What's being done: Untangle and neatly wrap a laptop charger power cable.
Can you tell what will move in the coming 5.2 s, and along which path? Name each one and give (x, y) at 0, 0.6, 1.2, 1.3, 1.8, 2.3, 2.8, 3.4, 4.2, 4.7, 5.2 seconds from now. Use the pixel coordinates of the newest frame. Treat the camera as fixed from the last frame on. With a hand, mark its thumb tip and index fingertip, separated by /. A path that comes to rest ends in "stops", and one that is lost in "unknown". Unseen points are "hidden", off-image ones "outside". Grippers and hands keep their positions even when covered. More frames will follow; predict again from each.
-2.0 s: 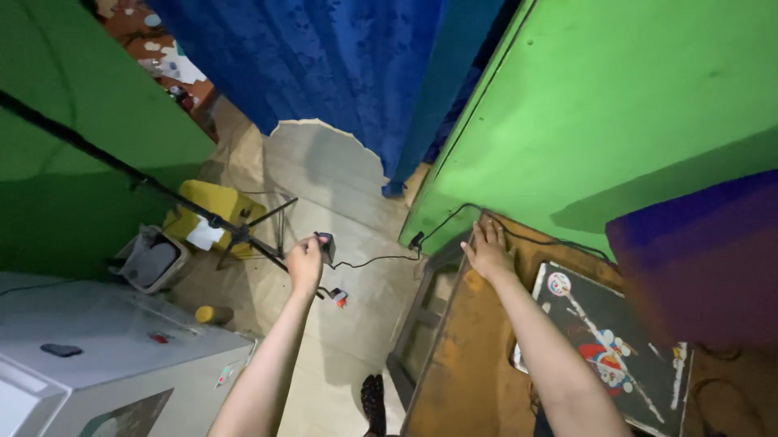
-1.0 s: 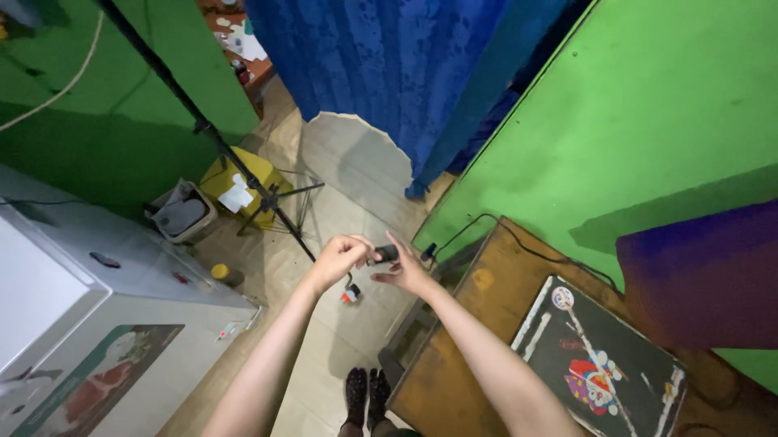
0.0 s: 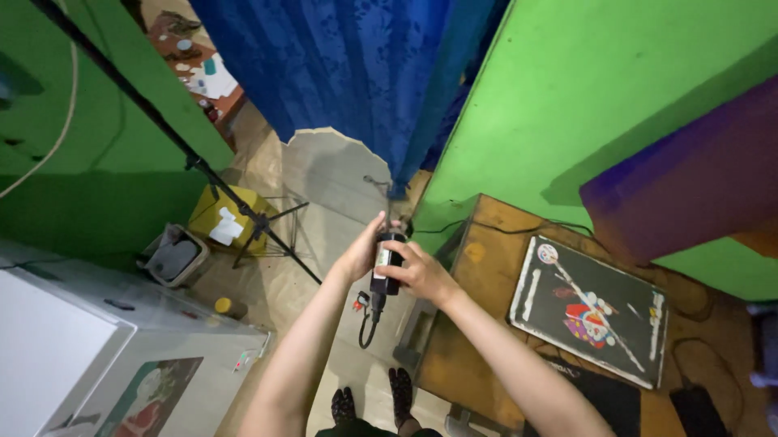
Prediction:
black laptop charger with cable: (388, 262) (385, 274) (377, 276) (381, 279) (392, 281) (403, 274) (402, 266) (380, 242) (401, 208) (406, 224) (413, 230)
left hand: (380, 214)/(400, 224) (415, 231)/(422, 234) (405, 236)/(404, 223) (412, 239)/(416, 226) (417, 232)/(423, 248) (424, 241)/(417, 248) (435, 257)/(428, 218) (389, 248)/(388, 229) (412, 204)/(418, 188) (421, 223)/(436, 198) (428, 233)/(427, 226)
right hand: (395, 279)/(378, 271) (419, 231)/(426, 199) (438, 188)/(435, 191) (439, 187)/(435, 191) (459, 185)/(452, 194) (465, 183)/(458, 192) (474, 150)/(465, 163) (471, 147)/(460, 156) (454, 189)/(443, 188) (441, 189)/(432, 179) (449, 182)/(435, 176)

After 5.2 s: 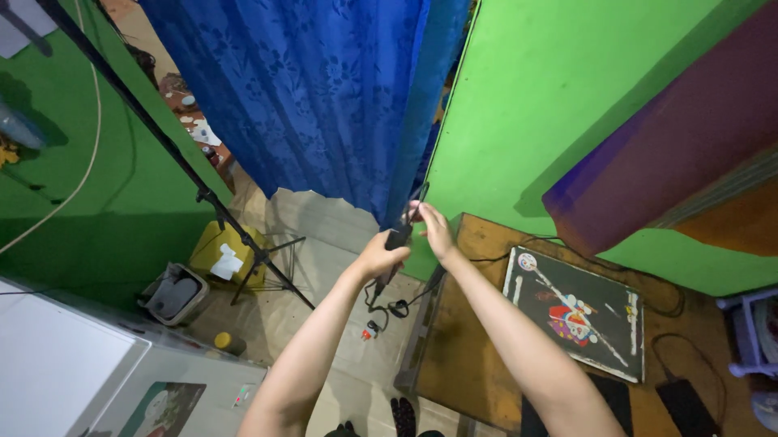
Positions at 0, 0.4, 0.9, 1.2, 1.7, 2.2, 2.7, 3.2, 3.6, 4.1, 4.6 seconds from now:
black laptop charger with cable: (394, 250) (408, 252) (403, 254) (393, 245) (340, 231) (296, 240) (323, 242) (348, 247) (357, 250) (358, 247) (374, 258)
left hand: (407, 251)/(406, 246) (420, 262)/(417, 253) (419, 260)/(419, 261) (406, 246)/(416, 237) (340, 221)/(349, 212) (296, 231)/(306, 212) (325, 232)/(333, 219) (349, 233)/(362, 226) (359, 236)/(376, 232) (364, 232)/(377, 229) (380, 245)/(393, 250)
right hand: (421, 206)/(410, 203) (439, 185)/(424, 204) (434, 185)/(427, 205) (455, 193)/(408, 192) (386, 257)/(374, 292) (391, 268)/(393, 274) (380, 279)/(386, 272) (364, 280)/(367, 255) (375, 280)/(374, 220) (395, 219)/(399, 222) (401, 228)/(395, 225)

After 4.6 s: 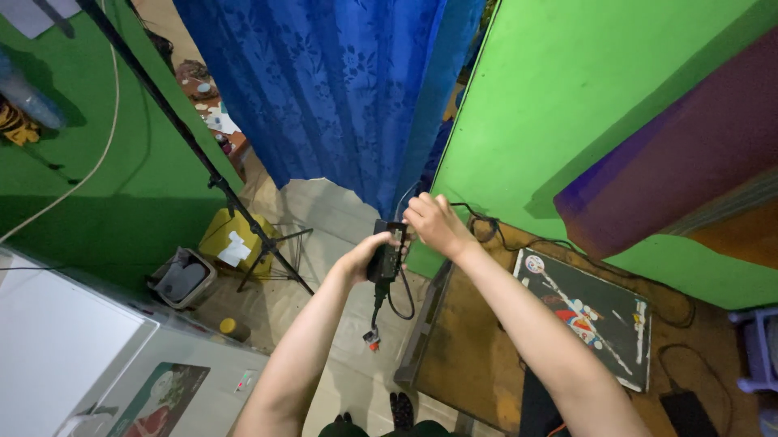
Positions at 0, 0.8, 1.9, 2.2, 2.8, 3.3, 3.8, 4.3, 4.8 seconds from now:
black laptop charger with cable: (387, 250) (384, 235) (487, 248) (495, 255) (516, 259) (562, 275) (559, 277) (547, 289) (548, 289)
left hand: (392, 238)/(405, 243) (398, 234)/(399, 214) (502, 261)/(501, 237) (505, 266)/(499, 261) (532, 265)/(523, 258) (577, 291)/(554, 268) (579, 294)/(553, 273) (590, 297)/(566, 275) (591, 301)/(565, 274)
right hand: (415, 222)/(410, 218) (431, 187)/(426, 177) (533, 162)/(528, 175) (544, 163)/(539, 177) (562, 214)/(556, 209) (621, 286)/(626, 280) (636, 314)/(632, 321) (656, 314)/(647, 322) (668, 320)/(658, 336)

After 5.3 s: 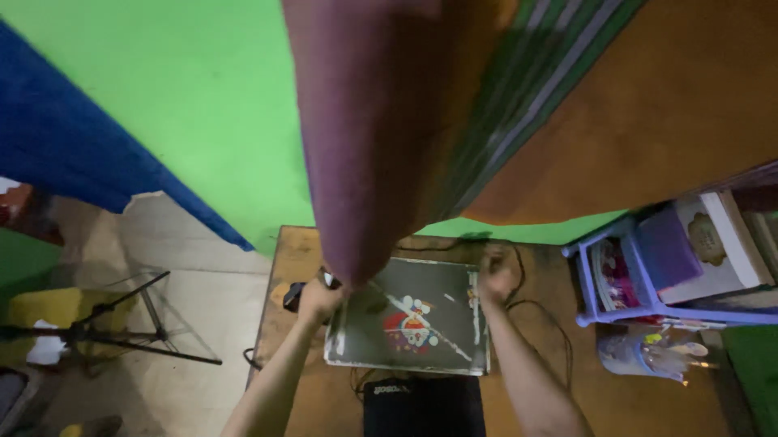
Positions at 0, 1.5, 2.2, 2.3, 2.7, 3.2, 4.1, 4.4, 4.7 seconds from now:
black laptop charger with cable: (329, 280) (45, 387) (144, 377) (148, 377) (151, 383) (123, 378) (175, 345) (186, 349) (197, 346)
left hand: (353, 282)/(334, 273) (7, 390)/(8, 372) (136, 359)/(159, 348) (140, 362)/(165, 347) (159, 366)/(177, 352) (128, 376)/(142, 371) (202, 342)/(195, 322) (211, 355)/(196, 329) (217, 361)/(209, 322)
right hand: (487, 251)/(502, 252) (226, 344)/(235, 342) (214, 349)/(205, 351) (212, 348)/(200, 349) (180, 367)/(174, 353) (187, 346)/(204, 331) (193, 244)/(200, 266) (192, 226)/(199, 241) (187, 225)/(197, 239)

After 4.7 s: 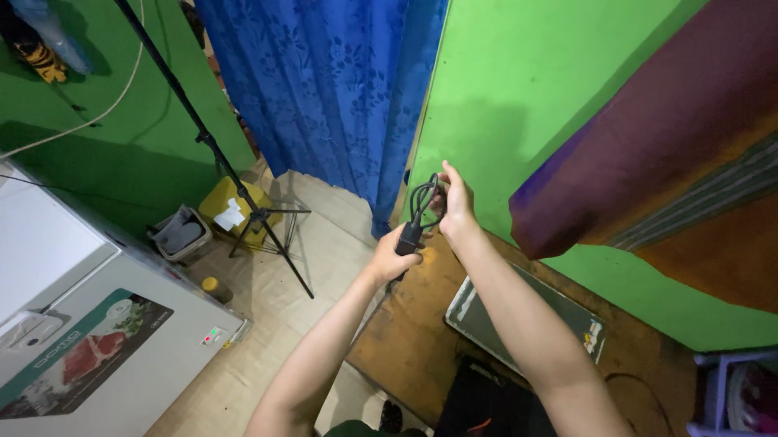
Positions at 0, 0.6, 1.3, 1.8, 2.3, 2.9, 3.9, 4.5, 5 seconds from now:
black laptop charger with cable: (407, 243) (407, 239) (410, 235) (404, 244) (398, 256) (395, 240) (389, 214) (375, 194) (424, 177)
left hand: (420, 258)/(424, 231) (417, 255)/(421, 227) (421, 252)/(418, 219) (414, 252)/(416, 248) (411, 256)/(420, 252) (406, 245)/(411, 229) (394, 204)/(399, 203) (382, 189)/(396, 180) (429, 176)/(440, 175)
right hand: (446, 163)/(442, 176) (417, 162)/(427, 166) (442, 149)/(445, 161) (440, 149)/(444, 164) (434, 148)/(438, 164) (429, 144)/(427, 153) (431, 291)/(421, 257) (386, 277)/(387, 254) (454, 279)/(449, 280)

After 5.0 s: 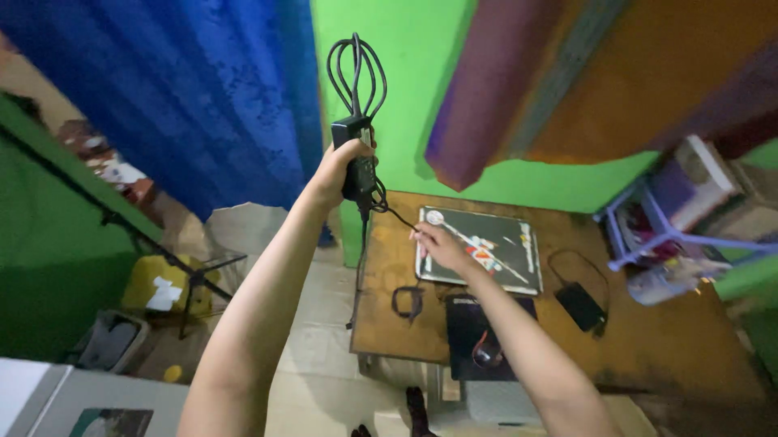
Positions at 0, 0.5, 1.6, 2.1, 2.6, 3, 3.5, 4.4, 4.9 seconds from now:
black laptop charger with cable: (356, 158) (434, 196) (456, 237) (454, 236) (461, 250) (468, 263) (452, 250) (442, 238) (435, 226)
left hand: (366, 147)/(372, 145) (451, 187)/(449, 192) (466, 226)/(480, 233) (466, 228)/(473, 237) (482, 243)/(493, 243) (493, 262)/(492, 262) (483, 247)/(478, 242) (461, 225)/(463, 230) (446, 207)/(452, 211)
right hand: (415, 236)/(411, 239) (507, 230)/(503, 230) (478, 237)/(497, 214) (504, 233)/(506, 207) (529, 213)/(521, 199) (539, 200)/(540, 177) (530, 223)/(527, 193) (510, 235)/(513, 212) (448, 308)/(430, 274)

